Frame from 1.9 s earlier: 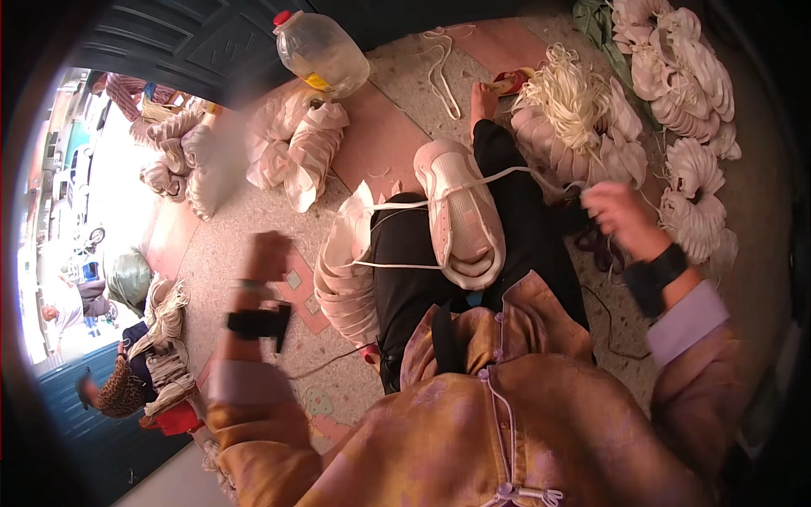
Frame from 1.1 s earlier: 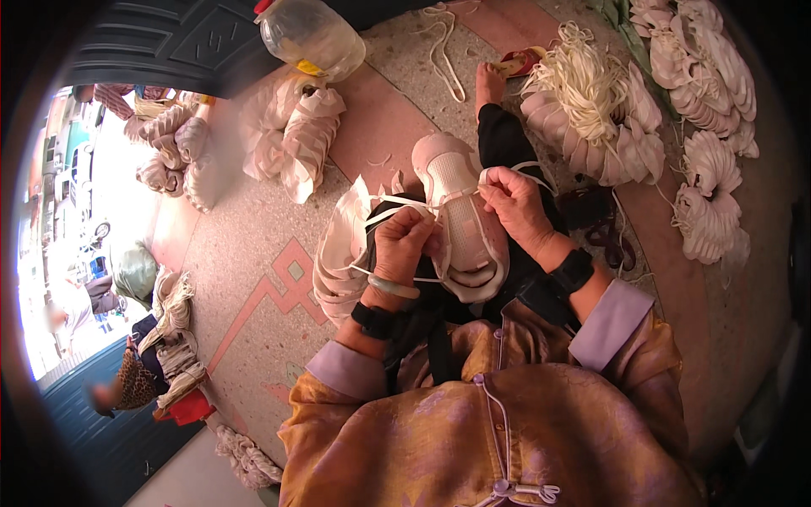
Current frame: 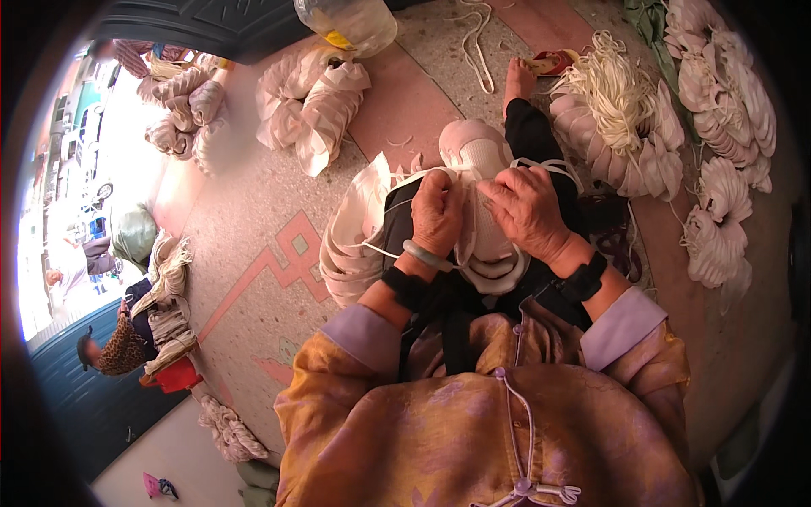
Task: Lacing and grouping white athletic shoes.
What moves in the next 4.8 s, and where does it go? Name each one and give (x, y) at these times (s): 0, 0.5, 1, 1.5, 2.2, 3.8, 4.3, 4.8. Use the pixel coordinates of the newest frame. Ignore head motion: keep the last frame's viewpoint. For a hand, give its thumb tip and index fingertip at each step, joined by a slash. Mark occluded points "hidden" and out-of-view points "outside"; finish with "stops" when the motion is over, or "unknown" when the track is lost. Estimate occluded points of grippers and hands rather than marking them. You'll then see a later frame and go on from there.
white flat shoelace: (471, 177) (481, 176) (474, 178) (475, 176) (474, 187) (487, 193) (499, 212) (487, 201)
left hand: (458, 187)/(452, 186) (469, 184)/(463, 175) (470, 213)/(455, 174) (458, 209)/(472, 180) (460, 198)/(454, 171) (440, 157)/(443, 149) (468, 193)/(465, 179) (460, 200)/(448, 191)
right hand: (494, 201)/(483, 185) (498, 201)/(482, 182) (487, 199)/(479, 182) (477, 194)/(481, 188) (489, 213)/(494, 218) (554, 262)/(554, 266) (626, 359)/(625, 361) (543, 237)/(555, 204)

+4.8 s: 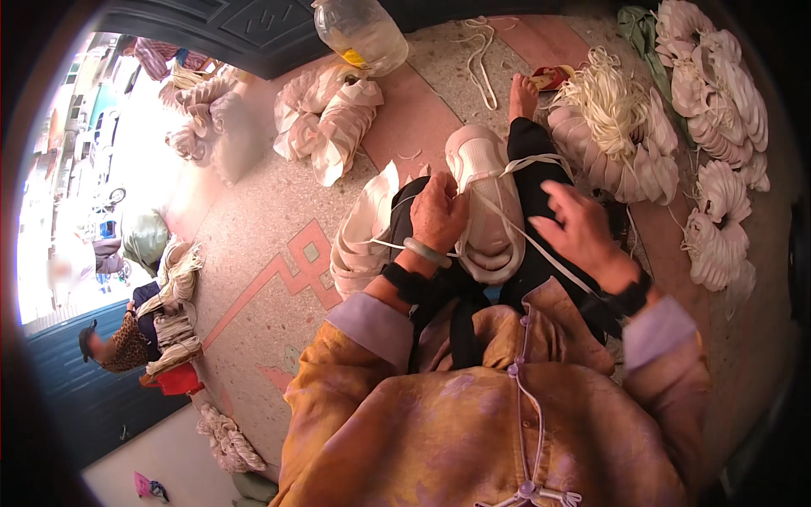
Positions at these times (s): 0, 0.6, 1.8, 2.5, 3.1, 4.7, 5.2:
white athletic shoe upper: (485, 203) (490, 205) (492, 202) (492, 205) (489, 204) (502, 266) (502, 266)
white flat shoelace: (489, 196) (508, 175) (523, 164) (454, 200) (475, 194) (510, 270) (492, 291)
left hand: (464, 196)/(454, 188) (491, 188)/(473, 150) (503, 194)/(499, 193) (295, 335)/(295, 346) (188, 328)/(202, 311) (143, 447)/(143, 418) unknown
right hand: (540, 224)/(550, 193) (509, 201)/(514, 173) (514, 198)/(511, 178) (499, 208)/(519, 163) (510, 163)/(510, 157) (597, 298)/(584, 279) unknown

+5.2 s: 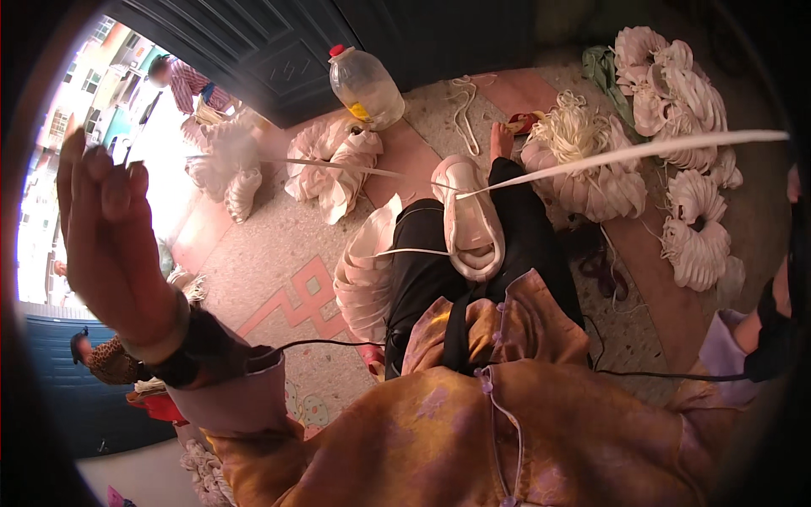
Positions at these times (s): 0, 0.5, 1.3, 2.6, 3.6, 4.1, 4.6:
white flat shoelace: (459, 194) (520, 217) (499, 53) (466, 143) (493, 254) (487, 240) (487, 229)
left hand: (80, 187)/(88, 133) (168, 23)/outside outside unknown

